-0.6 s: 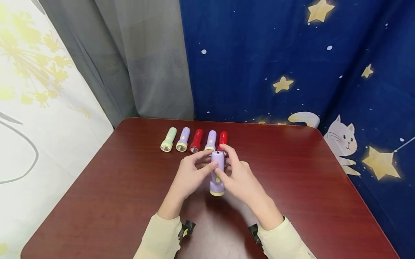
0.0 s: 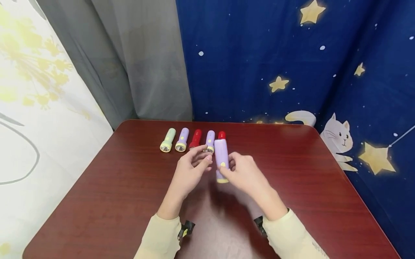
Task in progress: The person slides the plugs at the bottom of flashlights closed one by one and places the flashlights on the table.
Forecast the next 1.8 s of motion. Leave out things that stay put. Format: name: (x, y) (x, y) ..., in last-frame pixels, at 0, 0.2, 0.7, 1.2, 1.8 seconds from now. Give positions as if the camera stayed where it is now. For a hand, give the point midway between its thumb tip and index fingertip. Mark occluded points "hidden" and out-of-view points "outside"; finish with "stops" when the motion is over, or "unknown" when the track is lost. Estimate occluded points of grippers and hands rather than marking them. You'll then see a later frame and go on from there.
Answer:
purple flashlight with yellow rim: (222, 161) (233, 144) (236, 141) (235, 143) (236, 144)
left hand: (206, 153) (206, 155) (207, 160) stops
right hand: (220, 164) (231, 150) (234, 141) (232, 143) (233, 145)

